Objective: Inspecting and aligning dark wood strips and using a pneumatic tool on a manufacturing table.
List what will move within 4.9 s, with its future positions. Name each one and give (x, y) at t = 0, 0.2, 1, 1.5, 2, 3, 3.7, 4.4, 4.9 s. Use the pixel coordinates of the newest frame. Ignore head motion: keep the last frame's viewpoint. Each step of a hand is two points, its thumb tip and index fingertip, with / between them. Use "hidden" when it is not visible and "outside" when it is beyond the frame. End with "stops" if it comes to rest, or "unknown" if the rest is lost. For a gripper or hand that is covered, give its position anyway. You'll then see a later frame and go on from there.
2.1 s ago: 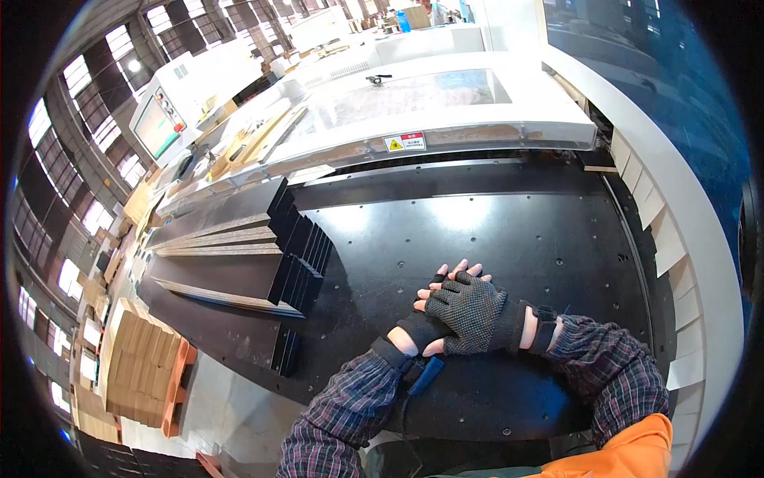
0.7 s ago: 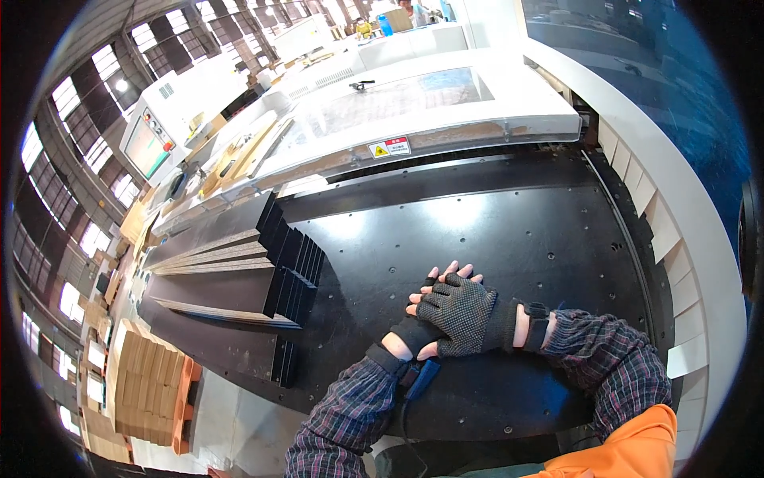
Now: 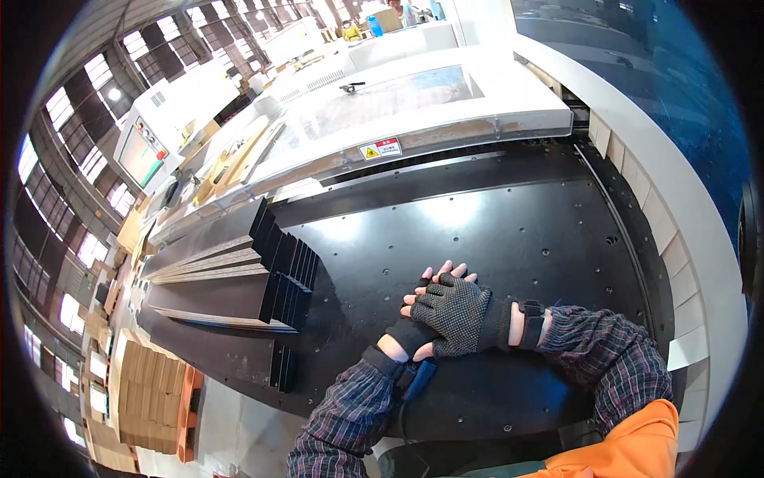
dark laminated wood strip: (576, 150) (576, 150) (576, 150) (576, 150) (576, 150) (386, 178) (392, 271) (482, 340) (235, 366)
right hand: (420, 361)/(405, 309) (417, 358)/(408, 314) (416, 353)/(404, 307) (414, 379)/(396, 337) (411, 374)/(399, 332) (431, 206)/(440, 182) (495, 314)/(488, 278) outside/(600, 450) outside/(473, 447)

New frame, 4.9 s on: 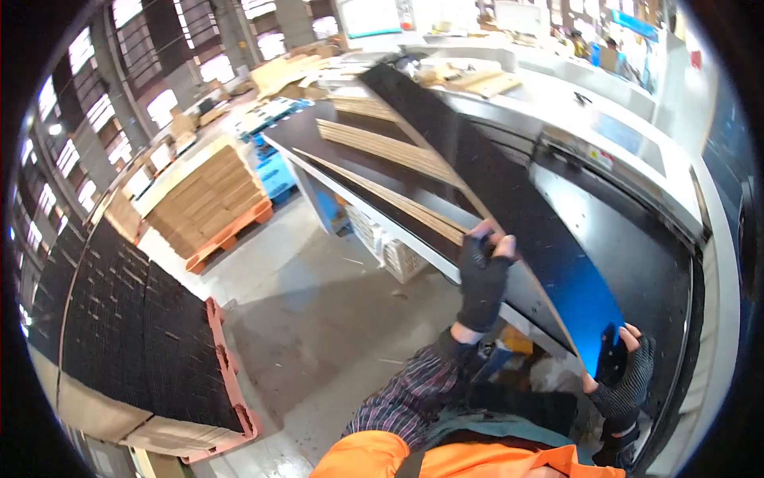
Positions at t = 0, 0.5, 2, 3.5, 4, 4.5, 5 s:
dark laminated wood strip: (507, 197) (382, 181) (406, 182) stops
dark laminated wood strip: (382, 128) (382, 128) (382, 128) (453, 145) (449, 145) (512, 182) (512, 215)
left hand: (506, 240)/(492, 224) (380, 172)/(362, 180) (451, 231)/(434, 201) (498, 209)/(489, 180) (496, 199)/(499, 188) (509, 233)/(485, 196) (456, 199)/(492, 193)
right hand: (591, 373)/(623, 330) (444, 224)/(459, 188) (496, 180)/(510, 155) (508, 190)/(512, 172) (509, 169)/(519, 160) (577, 237)/(571, 245) (593, 345)/(594, 320)

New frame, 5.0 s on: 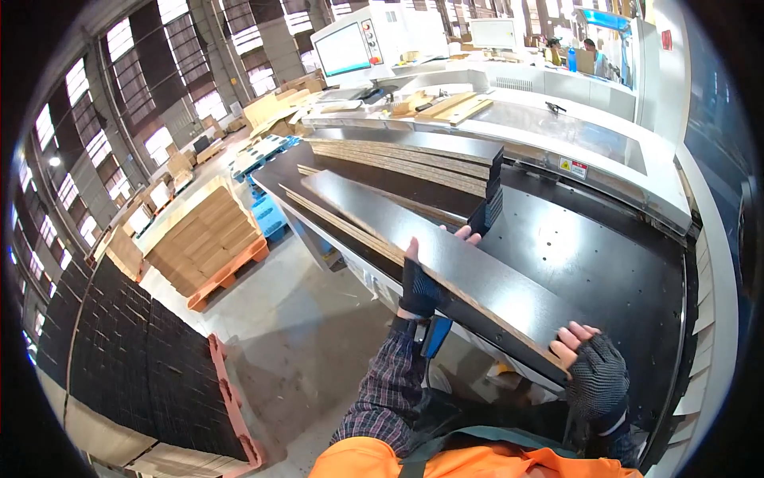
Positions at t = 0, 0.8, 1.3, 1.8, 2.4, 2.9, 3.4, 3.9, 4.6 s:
dark laminated wood strip: (444, 253) (613, 281) (583, 289) (607, 263) (627, 222) (615, 202) (599, 198) (590, 203) (598, 199)
left hand: (410, 237)/(452, 226) (619, 332)/(616, 337) (567, 336)/(565, 344) (568, 307)/(570, 303) (579, 246)/(582, 237) (586, 213)/(585, 203) (593, 282)/(596, 258) (595, 307)/(599, 281) (595, 309)/(599, 281)
right hand: (559, 370)/(557, 345) (598, 464)/(633, 430) (623, 418)/(648, 379) (613, 296)/(617, 283) (635, 233)/(634, 229) (630, 223)/(632, 222) (615, 211)/(615, 208) (625, 207)/(627, 206) (624, 210)/(625, 199)

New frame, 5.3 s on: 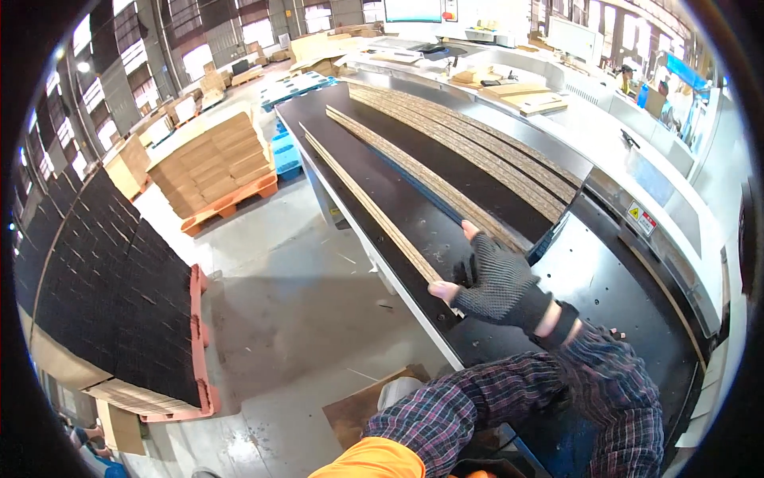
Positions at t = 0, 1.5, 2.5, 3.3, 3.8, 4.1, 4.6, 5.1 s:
left hand: (607, 381)/(628, 357) (620, 373)/(625, 364) (605, 359)/(600, 354) unknown
right hand: (430, 293)/(472, 228) (619, 359)/(629, 340) (632, 344)/(622, 327) stops

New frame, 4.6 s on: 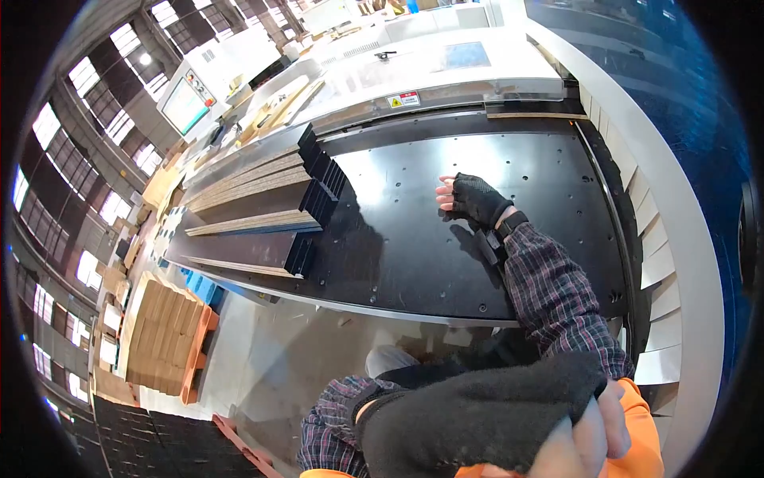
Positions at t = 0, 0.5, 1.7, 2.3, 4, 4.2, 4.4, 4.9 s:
left hand: (416, 473)/(498, 450) outside outside outside (435, 188)/(435, 173) stops

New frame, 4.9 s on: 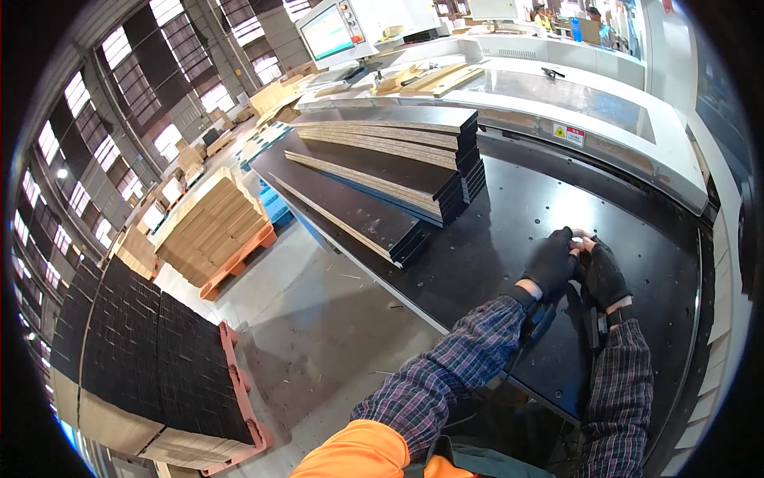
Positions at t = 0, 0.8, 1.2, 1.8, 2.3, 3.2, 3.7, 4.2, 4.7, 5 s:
dark laminated wood strip: hidden hidden hidden hidden hidden (579, 143) (570, 151) (576, 245) (536, 320) (583, 240)
left hand: (574, 251)/(582, 231) (575, 251)/(582, 230) (575, 251)/(582, 233) (575, 251)/(581, 231) (574, 253)/(580, 235) (580, 268)/(585, 248) (579, 257)/(583, 235) (550, 255)/(548, 234) (566, 301)/(555, 291) (581, 305)/(567, 269)
right hand: (590, 240)/(577, 232) (591, 241)/(578, 232) (592, 241)/(577, 233) (592, 241)/(577, 232) (588, 241)/(574, 233) (573, 189)/(581, 178) (571, 196)/(580, 189) (609, 319)/(637, 281) (562, 465)/(623, 429) (562, 475)/(624, 454)

